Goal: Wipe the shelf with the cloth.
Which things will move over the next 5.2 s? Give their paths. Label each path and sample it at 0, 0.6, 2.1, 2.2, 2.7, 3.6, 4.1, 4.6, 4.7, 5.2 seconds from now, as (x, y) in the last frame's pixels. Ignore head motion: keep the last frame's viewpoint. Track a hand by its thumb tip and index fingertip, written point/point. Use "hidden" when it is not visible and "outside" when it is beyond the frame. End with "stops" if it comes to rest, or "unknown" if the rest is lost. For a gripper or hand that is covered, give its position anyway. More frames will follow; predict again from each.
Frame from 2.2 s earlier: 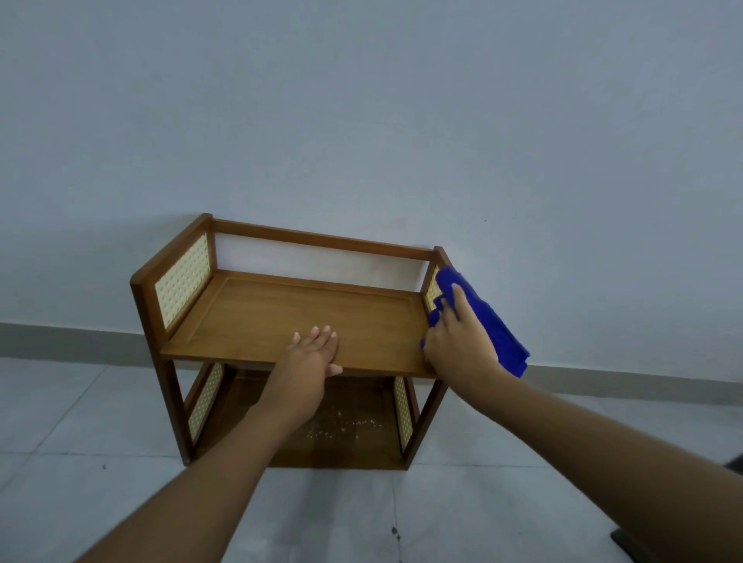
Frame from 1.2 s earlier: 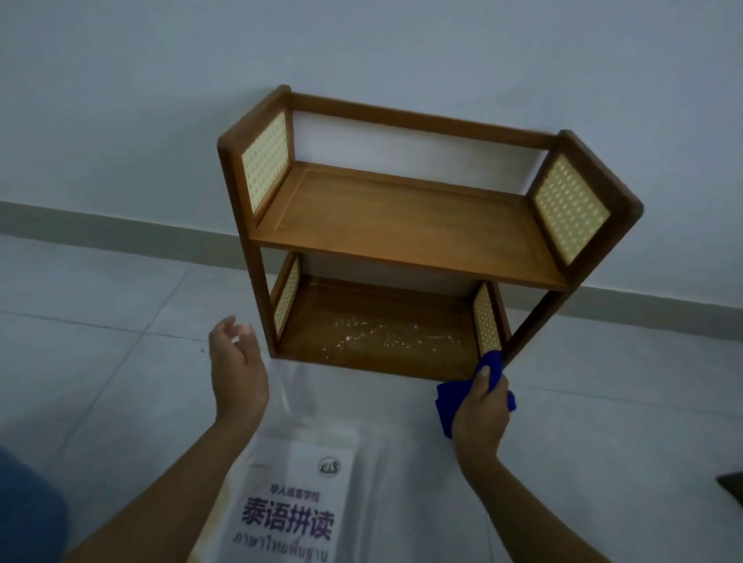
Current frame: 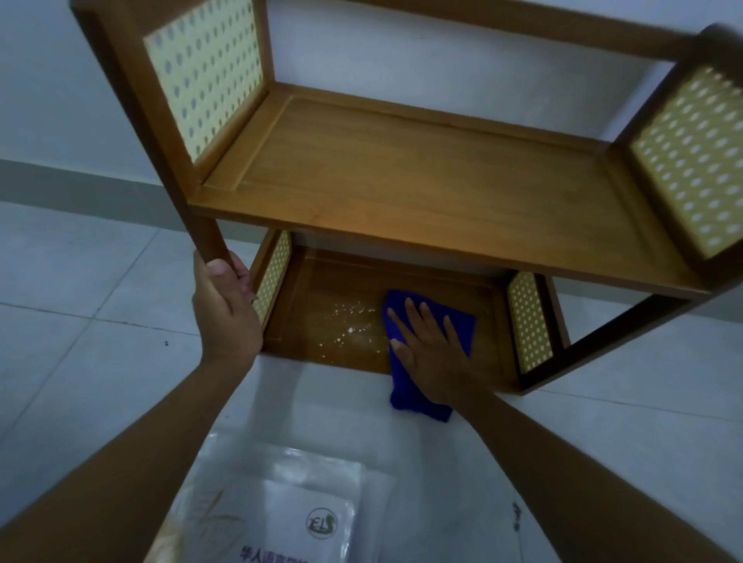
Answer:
blue cloth: (427, 352) (471, 345) (479, 338) (477, 346) (408, 347) (357, 345) (375, 351) (370, 353) (413, 359) (370, 328)
right hand: (400, 342)/(400, 305) (455, 312)/(486, 298) (444, 321)/(460, 295) (441, 331)/(457, 303) (373, 346)/(379, 308) (332, 363)/(317, 335) (356, 382)/(333, 351) (353, 385)/(333, 351) (390, 380)/(371, 347) (320, 313)/(348, 285)

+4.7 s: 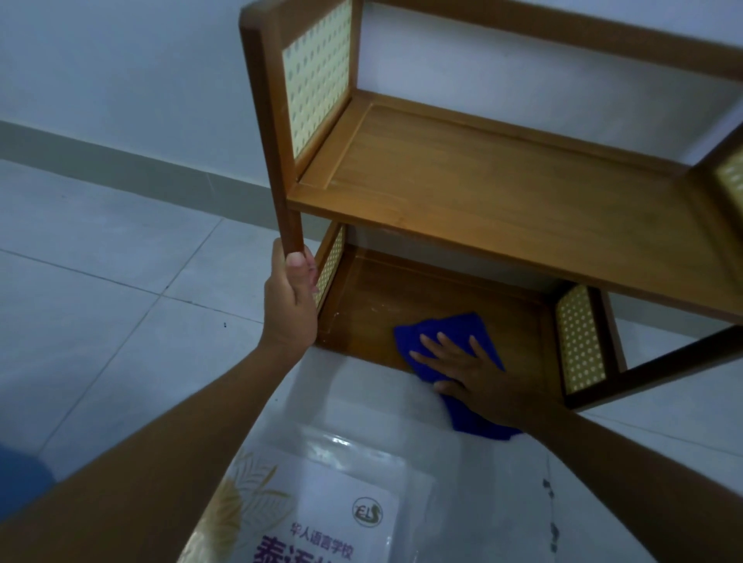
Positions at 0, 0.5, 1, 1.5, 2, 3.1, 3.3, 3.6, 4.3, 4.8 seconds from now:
blue cloth: (459, 366) (415, 331) (432, 336) (373, 334) (366, 343) (368, 345) (370, 335) (375, 305) (374, 304) (423, 305)
right hand: (435, 384)/(416, 349) (369, 312)/(395, 287) (397, 319)/(416, 295) (339, 320)/(344, 298) (328, 338)/(335, 313) (342, 363)/(318, 342) (344, 335)/(332, 313) (347, 288)/(353, 271) (345, 285)/(357, 264) (397, 285)/(405, 277)

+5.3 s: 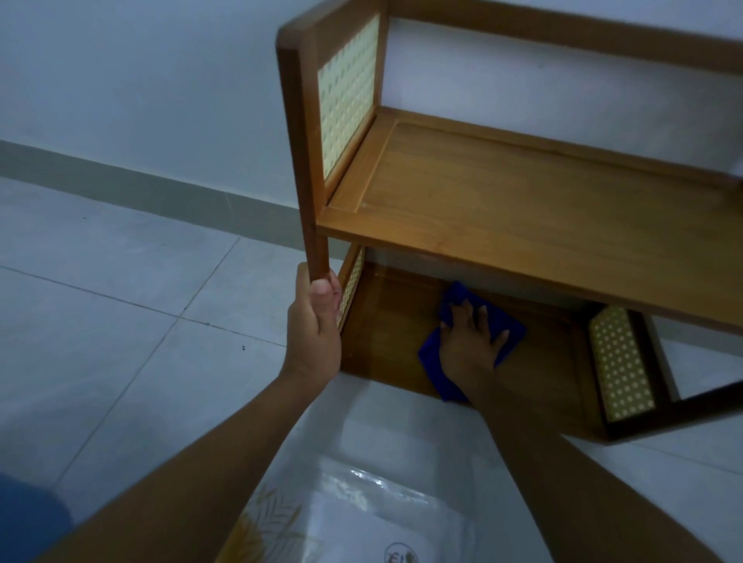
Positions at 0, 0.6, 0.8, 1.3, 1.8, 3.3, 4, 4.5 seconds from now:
blue cloth: (469, 337) (358, 331) (328, 357) (343, 320) (347, 312) (654, 369) (633, 342) hidden
left hand: (324, 271)/(341, 283) (327, 271)/(321, 252) (325, 271)/(320, 260) (323, 272)/(319, 258) (323, 272)/(316, 258) (469, 422)/(469, 382) (454, 425)/(457, 377) (448, 423)/(457, 378)
right hand: (442, 324)/(446, 303) (360, 295)/(345, 289) (333, 294)/(311, 303) (343, 236)/(340, 234) (361, 247)/(334, 273) (630, 391)/(656, 340) (606, 380)/(608, 336) unknown

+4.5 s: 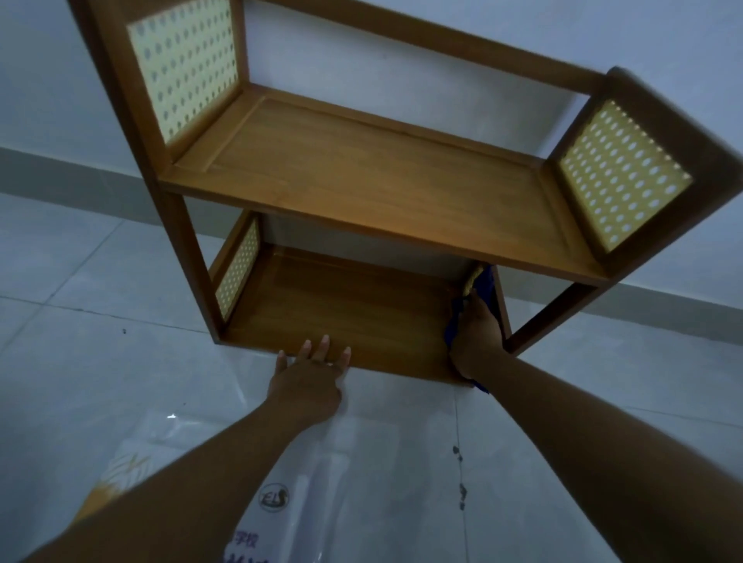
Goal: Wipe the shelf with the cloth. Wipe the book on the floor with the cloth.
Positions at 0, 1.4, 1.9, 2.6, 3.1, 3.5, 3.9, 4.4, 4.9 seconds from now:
blue cloth: hidden (590, 315) (473, 375) outside hidden hidden hidden hidden hidden
left hand: (337, 383)/(347, 343) (330, 376)/(345, 345) (356, 374)/(353, 338) (512, 379)/(468, 397) unknown

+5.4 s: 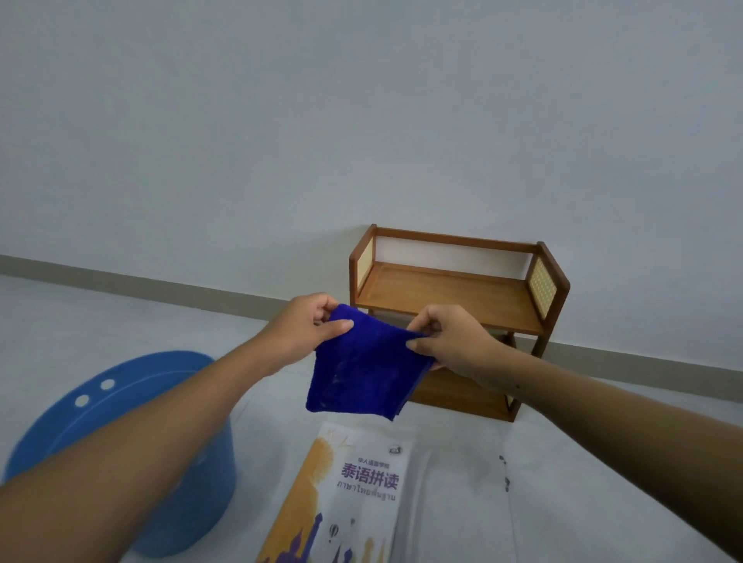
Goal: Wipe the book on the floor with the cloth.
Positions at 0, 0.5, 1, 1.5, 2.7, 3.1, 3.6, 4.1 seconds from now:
blue cloth: (366, 366) (338, 499) (335, 509) (325, 531) (348, 500) (333, 463) (342, 469) (375, 469)
left hand: (349, 318)/(349, 314) (302, 455)/(298, 454) (299, 468)/(303, 468) (273, 554)/(285, 549) (283, 523)/(286, 493) stops
right hand: (408, 340)/(404, 334) (374, 462)/(362, 463) (369, 471)/(363, 468) (346, 538)/(352, 541) (321, 522)/(319, 486) (313, 475)/(306, 449) (323, 468)/(320, 440) (353, 480)/(351, 451)

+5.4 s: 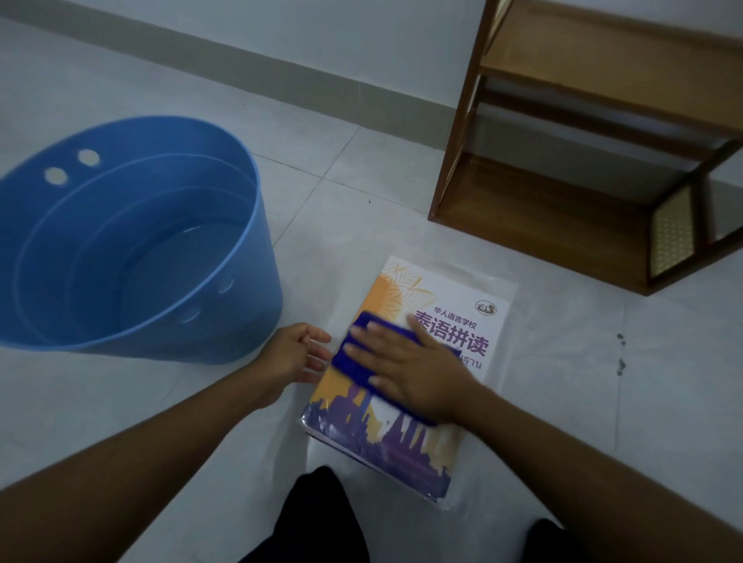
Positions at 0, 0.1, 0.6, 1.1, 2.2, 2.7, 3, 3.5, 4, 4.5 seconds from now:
blue cloth: (392, 366) (405, 335) (470, 321) (499, 312) outside outside hidden hidden hidden hidden
white and orange book in plastic wrap: (406, 381) (406, 381) (404, 378) (407, 378) outside hidden hidden hidden hidden hidden
left hand: (304, 343)/(326, 344) (306, 343)/(328, 347) (357, 339)/(337, 340) (373, 371)/(344, 344) outside unknown
right hand: (375, 372)/(355, 341) (393, 333)/(378, 302) (450, 321)/(466, 283) (517, 299)/(518, 280) unknown

